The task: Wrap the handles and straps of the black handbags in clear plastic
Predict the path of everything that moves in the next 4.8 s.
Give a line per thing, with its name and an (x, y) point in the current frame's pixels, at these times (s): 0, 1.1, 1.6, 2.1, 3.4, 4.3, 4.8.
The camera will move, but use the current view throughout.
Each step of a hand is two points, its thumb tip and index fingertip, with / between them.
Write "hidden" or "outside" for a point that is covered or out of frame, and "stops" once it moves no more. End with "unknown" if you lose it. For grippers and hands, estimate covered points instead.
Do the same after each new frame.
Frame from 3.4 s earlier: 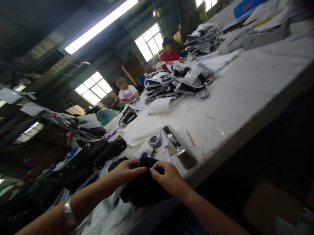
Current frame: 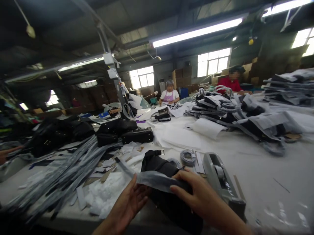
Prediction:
black handbag with gold hardware: (170, 194) (170, 194) (170, 194) (170, 194) (145, 172) (145, 177) (150, 175)
black strap in clear plastic sleeve: (158, 181) (126, 128) (118, 147) (84, 30) (176, 156) (159, 143) (159, 150)
left hand: (140, 176)/(146, 180) (73, 83)/(76, 76) outside/(1, 51) (75, 95)/(107, 98) (143, 142)/(150, 137) (148, 147)/(152, 139) (143, 144)/(144, 140)
right hand: (173, 186)/(173, 187) (147, 157)/(164, 161) (186, 194)/(186, 183) unknown

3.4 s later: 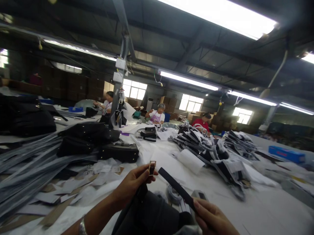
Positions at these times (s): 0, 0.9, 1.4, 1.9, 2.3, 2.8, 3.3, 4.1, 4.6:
black handbag with gold hardware: (150, 217) (150, 226) (163, 225) outside outside outside outside outside outside
black strap in clear plastic sleeve: (185, 196) (176, 178) (175, 187) (184, 189) (164, 197) (156, 197) (163, 190) (166, 193) (175, 197)
left hand: (150, 170)/(156, 164) (158, 179)/(159, 168) (155, 175)/(152, 168) (148, 175)/(146, 163) (138, 174)/(139, 164) (131, 175)/(133, 164) (155, 183)/(154, 172) (163, 201)/(166, 185) (165, 214)/(166, 194)
right hand: (192, 201)/(190, 214) (165, 164)/(160, 169) (164, 170)/(158, 174) (177, 178)/(172, 186) (167, 199)/(169, 211) (160, 201)/(161, 212) (156, 165)/(152, 163) (208, 150)/(202, 150) (179, 187)/(173, 188)

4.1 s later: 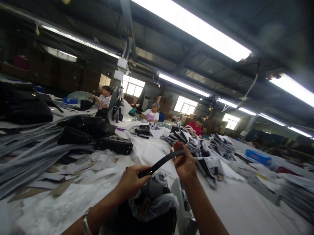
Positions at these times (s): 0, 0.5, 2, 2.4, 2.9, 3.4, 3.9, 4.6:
black handbag with gold hardware: (147, 213) (150, 216) (149, 220) (149, 219) (148, 220) (146, 219) (142, 215) (147, 209)
black strap in clear plastic sleeve: (153, 171) (160, 174) (160, 179) (161, 181) (159, 182) (155, 177) (152, 164) (155, 176)
left hand: (151, 176)/(154, 167) (151, 185)/(154, 173) (154, 187)/(154, 178) (153, 187)/(153, 180) (154, 184)/(153, 178) (148, 189)/(151, 176) (144, 178)/(143, 165) (144, 180)/(142, 163)
right hand: (186, 144)/(182, 143) (163, 167)/(159, 169) (162, 180)/(158, 175) (161, 177)/(155, 178) (159, 178)/(153, 180) (163, 167)/(160, 163) (177, 133)/(172, 134) (164, 165)/(168, 172)

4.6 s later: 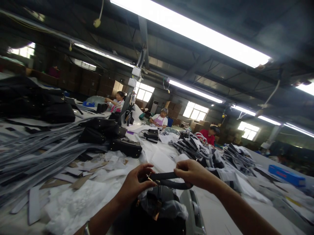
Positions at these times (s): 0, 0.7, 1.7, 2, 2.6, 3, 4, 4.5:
black handbag with gold hardware: (158, 214) (151, 211) (147, 210) (148, 211) (149, 213) (154, 201) (150, 217) (149, 218)
black strap in clear plastic sleeve: (166, 181) (158, 185) (148, 170) (146, 169) (154, 171) (157, 173) (147, 188) (145, 192)
left hand: (155, 184)/(153, 167) (147, 177)/(147, 160) unknown
right hand: (176, 171)/(180, 178) (153, 184)/(152, 175) (152, 177)/(151, 172) (147, 173)/(145, 165) (158, 177)/(157, 172) (162, 137)/(157, 130) (148, 182)/(151, 190) (144, 185)/(149, 193)

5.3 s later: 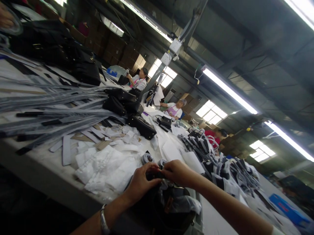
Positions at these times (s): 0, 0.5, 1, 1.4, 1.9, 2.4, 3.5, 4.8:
black strap in clear plastic sleeve: (162, 181) (162, 183) (161, 181) (161, 182) (161, 181) (161, 181) (162, 186) (157, 176)
left hand: (162, 181)/(159, 168) (162, 186)/(161, 173) (160, 183)/(161, 174) (161, 184)/(162, 176) (161, 181)/(160, 174) (161, 181)/(160, 174) (162, 184)/(162, 170) (105, 176)/(104, 170)
right hand: (162, 172)/(166, 181) (163, 176)/(167, 184) (164, 174)/(167, 182) (164, 176)/(166, 180) (164, 174)/(167, 179) (162, 173)/(167, 180) (161, 183)/(161, 174) (168, 183)/(164, 175)

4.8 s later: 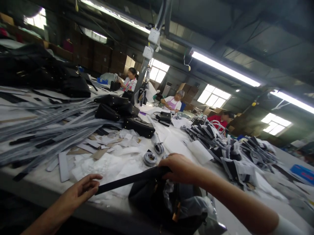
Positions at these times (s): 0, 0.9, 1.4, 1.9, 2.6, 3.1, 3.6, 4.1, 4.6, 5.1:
black handbag with gold hardware: (167, 204) (185, 233) outside (188, 219) outside outside outside outside outside outside
black strap in clear plastic sleeve: (155, 173) (166, 171) (183, 186) (187, 171) (207, 202) (213, 201) (218, 210) (218, 206) (220, 206) (223, 205)
left hand: (100, 183)/(102, 178) (105, 200)/(103, 198) (186, 176)/(179, 181) (193, 193)/(186, 185) (200, 212)/(197, 203) (206, 220)/(201, 207) (211, 222)/(203, 218) (216, 221)/(209, 202) (217, 217)/(208, 205) (221, 218)/(213, 209)
right hand: (166, 177)/(161, 171) (181, 179)/(172, 164) (189, 206)/(190, 176) (209, 164)/(201, 156) (231, 193)/(206, 188) (236, 186)/(221, 181) (242, 205)/(221, 196) (242, 203)/(218, 192) (243, 203)/(220, 194) (239, 196)/(223, 191)

